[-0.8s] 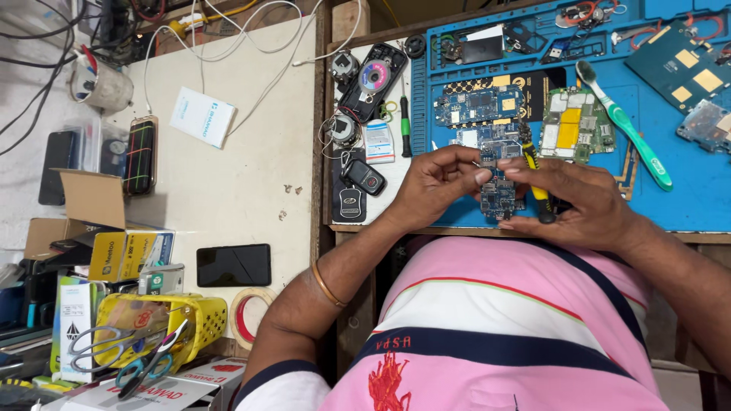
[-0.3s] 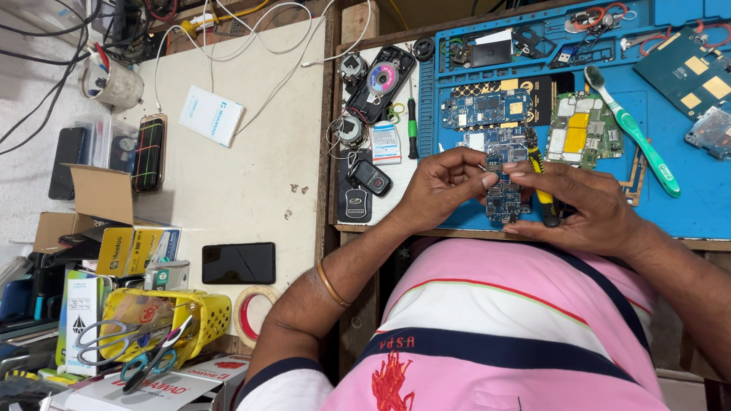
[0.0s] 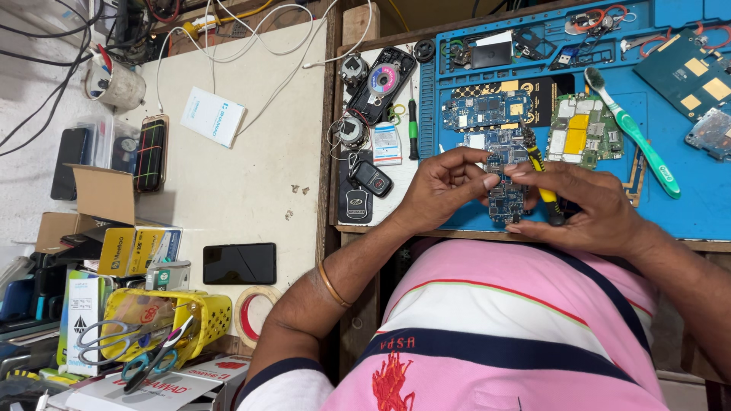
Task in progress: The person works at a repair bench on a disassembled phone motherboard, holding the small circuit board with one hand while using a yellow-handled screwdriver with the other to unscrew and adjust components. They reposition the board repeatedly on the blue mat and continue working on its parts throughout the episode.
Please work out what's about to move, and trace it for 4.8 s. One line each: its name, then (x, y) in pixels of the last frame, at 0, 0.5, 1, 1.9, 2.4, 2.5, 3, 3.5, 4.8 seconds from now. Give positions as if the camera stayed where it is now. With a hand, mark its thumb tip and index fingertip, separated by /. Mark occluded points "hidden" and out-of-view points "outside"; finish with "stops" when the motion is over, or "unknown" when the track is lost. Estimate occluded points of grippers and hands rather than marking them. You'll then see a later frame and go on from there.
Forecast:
yellow and black screwdriver: (544, 184) (553, 173) stops
left hand: (488, 183)/(494, 161) (500, 226)/(499, 133) stops
right hand: (517, 235)/(512, 177) (522, 224)/(522, 162) stops

